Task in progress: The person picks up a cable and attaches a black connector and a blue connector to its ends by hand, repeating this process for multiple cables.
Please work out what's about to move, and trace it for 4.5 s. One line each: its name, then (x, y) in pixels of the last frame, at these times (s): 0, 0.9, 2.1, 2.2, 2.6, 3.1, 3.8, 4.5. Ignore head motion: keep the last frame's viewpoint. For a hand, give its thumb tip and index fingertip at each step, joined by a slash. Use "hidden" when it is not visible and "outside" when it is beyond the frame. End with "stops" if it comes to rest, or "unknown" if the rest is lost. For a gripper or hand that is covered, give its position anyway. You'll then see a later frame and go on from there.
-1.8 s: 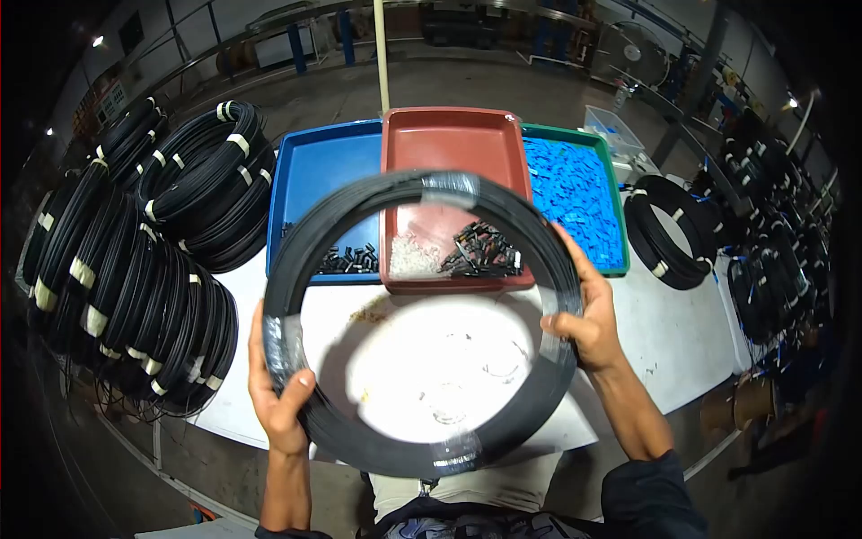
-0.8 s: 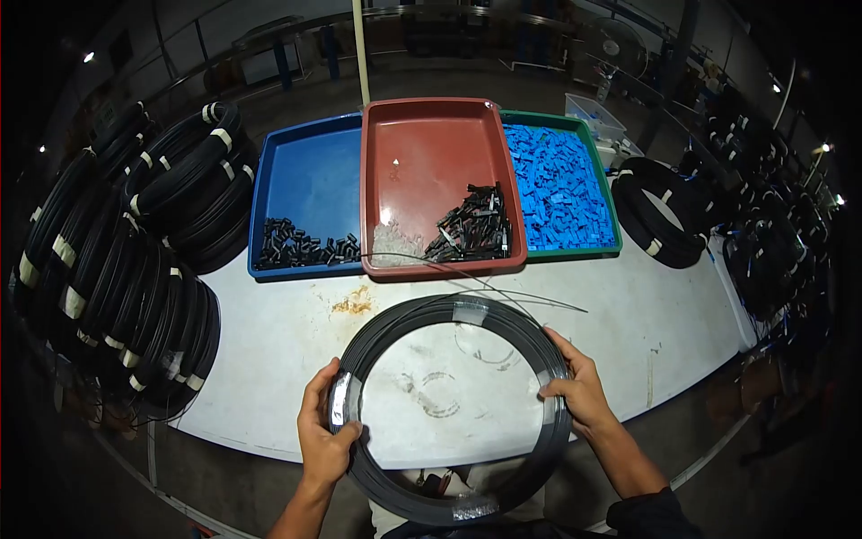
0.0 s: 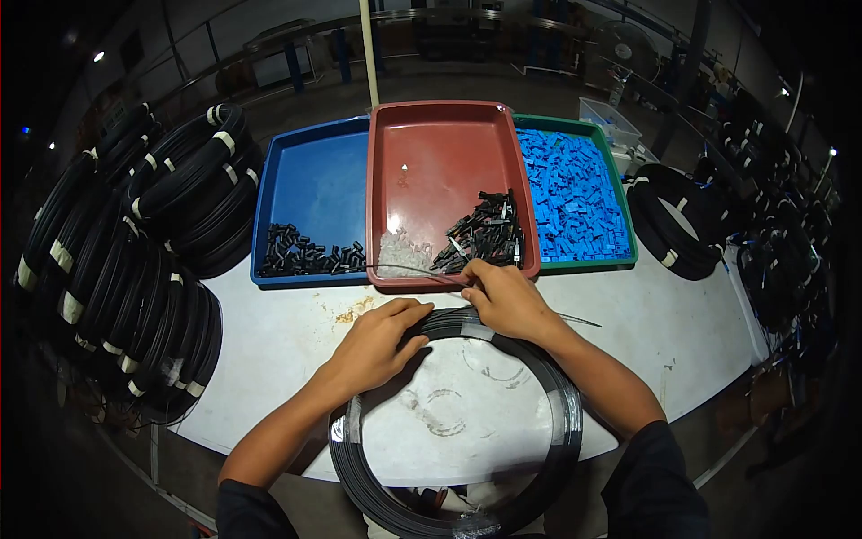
coil of black cable: (455, 423) (453, 423) (447, 413) (445, 411) (439, 405) (418, 385) (411, 383) (438, 401)
short black connector boot: hidden hidden hidden hidden hidden hidden (310, 240) (354, 251)
left hand: (427, 342)/(426, 306) (437, 336)/(483, 299) (378, 367)/(376, 325) (377, 365)/(376, 321) (358, 335)/(358, 305) (312, 255)/(315, 239) (304, 247)/(298, 246) (356, 263)/(349, 249)
right hand: (467, 291)/(468, 280) (412, 216)/(417, 215) (476, 276)/(471, 274) (456, 270)/(454, 270) (444, 286)/(447, 286) (416, 293)/(419, 289) (419, 299)/(417, 295) (460, 281)/(454, 276)

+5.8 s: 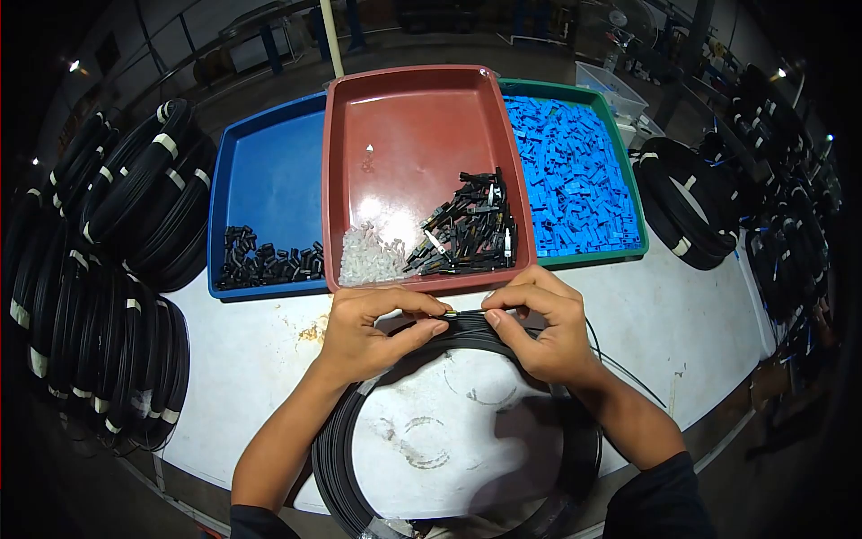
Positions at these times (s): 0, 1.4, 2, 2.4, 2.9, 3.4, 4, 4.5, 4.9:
coil of black cable: (455, 431) (460, 437) (459, 441) (462, 434) (462, 410) (458, 430) (459, 455) (459, 449) (464, 446)
short black connector boot: (447, 315) (457, 337) hidden hidden hidden hidden hidden hidden hidden
long black connector body: hidden hidden hidden hidden hidden (443, 264) (446, 315) (447, 313) (456, 325)
left hand: (437, 326)/(436, 310) (448, 343)/(450, 336) (443, 345)/(447, 329) (458, 270)/(467, 251) (481, 259)/(487, 241) (457, 276)/(463, 248) (450, 320)/(447, 289) (439, 320)/(438, 305) (442, 327)/(451, 321)
right hand: (492, 315)/(487, 303) (470, 345)/(469, 332) (471, 347)/(469, 337) (474, 349)/(471, 342) (476, 352)/(474, 338) (480, 338)/(474, 329) (474, 343)/(468, 332) (484, 322)/(483, 315) (482, 324)/(480, 318)

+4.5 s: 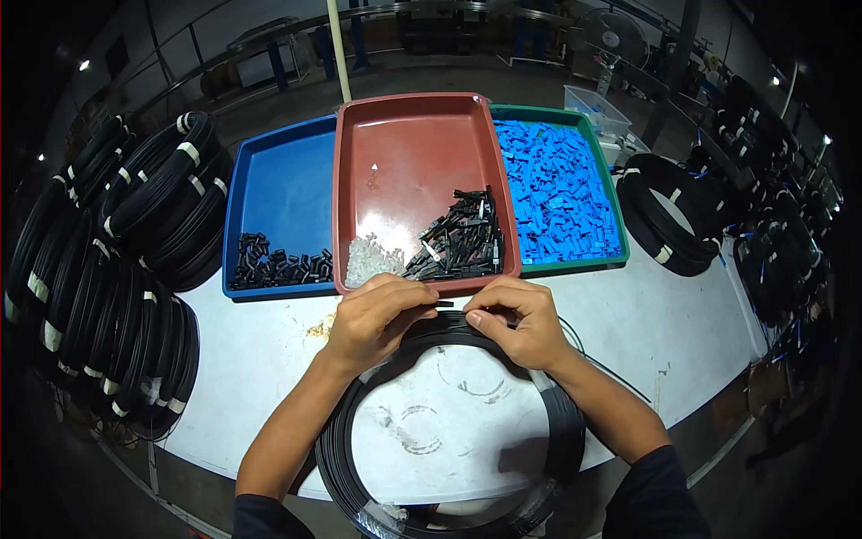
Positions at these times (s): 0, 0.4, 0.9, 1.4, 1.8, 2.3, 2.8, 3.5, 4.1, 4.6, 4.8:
short black connector boot: hidden hidden hidden hidden hidden (467, 310) (464, 318) (469, 313) (466, 329) (463, 322) (462, 320)
long black connector body: (439, 305) (446, 313) (441, 314) (437, 315) (433, 317) (422, 311) (431, 319) (458, 314) (452, 317) (447, 319) (445, 319)
left hand: (432, 311)/(431, 297) (435, 316)/(442, 308) (434, 320)/(445, 314) (444, 329)/(443, 307) (449, 323)/(445, 307) (436, 315)/(434, 300) (450, 326)/(447, 316) (457, 319)/(458, 300) (452, 334)/(452, 329) (452, 337)/(455, 329) (446, 323)/(441, 317)
right hand: (471, 314)/(470, 309) (469, 316)/(468, 311) (466, 316)/(463, 309) (477, 310)/(472, 301) (475, 317)/(469, 307) (474, 313)/(471, 297) (479, 337)/(473, 318) (478, 314)/(482, 306) (472, 336)/(479, 324) (472, 337)/(476, 326) (468, 327)/(474, 315)

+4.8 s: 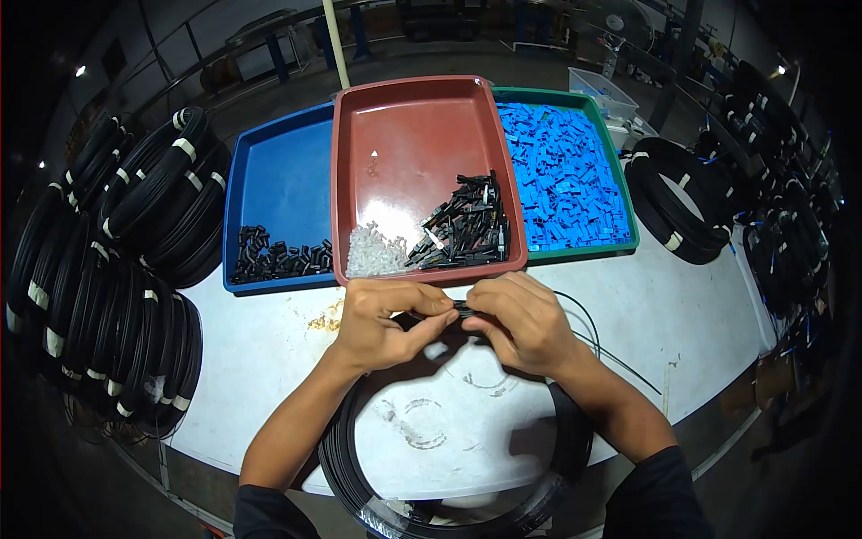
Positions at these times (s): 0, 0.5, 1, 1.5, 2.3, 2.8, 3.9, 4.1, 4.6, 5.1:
long black connector body: (447, 311) (428, 314) (430, 317) (438, 316) (444, 323) stops
left hand: (449, 314)/(443, 308) (446, 318)/(440, 315) (451, 327)/(439, 330) (449, 319)/(443, 314) (454, 327)/(451, 314) (452, 327)/(451, 321) stops

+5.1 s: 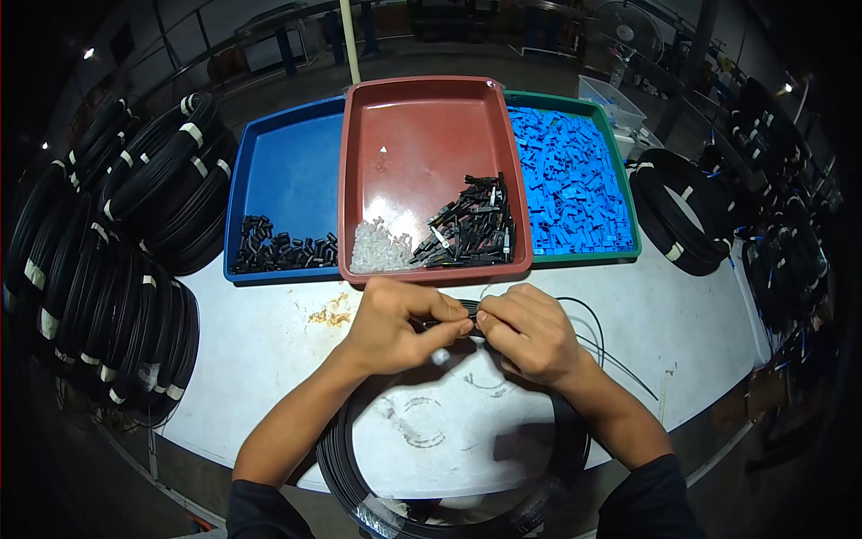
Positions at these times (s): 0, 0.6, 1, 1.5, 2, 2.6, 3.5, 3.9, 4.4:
coil of black cable: (453, 420) (452, 421) (452, 421) (453, 421) (453, 423) (453, 423) (448, 419) (443, 405) (437, 396)
left hand: (460, 327)/(459, 320) (457, 328)/(455, 325) (458, 329)/(456, 321) (458, 330)/(456, 323) (444, 311)/(428, 278) (444, 318)/(402, 318) (424, 291)/(407, 277) (363, 214)/(375, 205) (378, 232)/(382, 230)
right hand: (489, 327)/(489, 322) (484, 329)/(485, 323) (483, 324)/(485, 317) (483, 321)/(488, 318) (499, 318)/(481, 305) (501, 321)/(463, 309) (495, 327)/(471, 318) stops

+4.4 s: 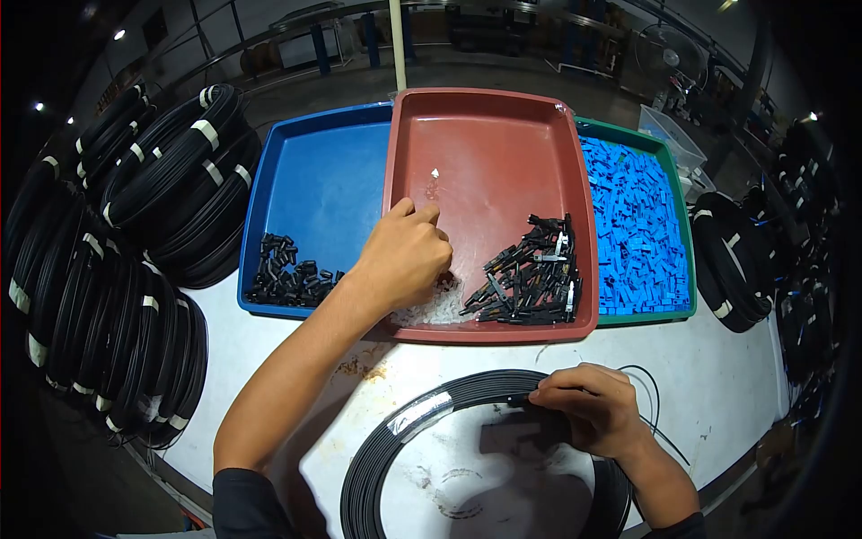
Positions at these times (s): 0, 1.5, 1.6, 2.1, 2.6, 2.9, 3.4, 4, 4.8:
coil of black cable: (486, 478) (501, 510) stops
long black connector body: (523, 399) (536, 388) (535, 389) (536, 389) (534, 390) (534, 391) (532, 391) (529, 413) (523, 419)
small clear plastic cap: hidden (517, 386) (519, 388) (519, 386) (520, 388) (520, 390) (520, 393) (508, 415) (507, 423)
left hand: (425, 274)/(430, 272) (506, 395)/(509, 383) (510, 396)/(512, 382) (506, 396)/(508, 382) (508, 396)/(510, 384) (508, 397)/(508, 387) (510, 399)/(513, 384) (509, 428)/(513, 401) (497, 417)/(511, 413)
right hand: (557, 412)/(536, 397) (571, 394)/(556, 388) (570, 396)/(555, 390) (571, 396)/(556, 391) (571, 397)/(554, 392) (571, 399)/(554, 392) (569, 398)/(549, 397) (551, 412)/(547, 406) (550, 418)/(545, 415)

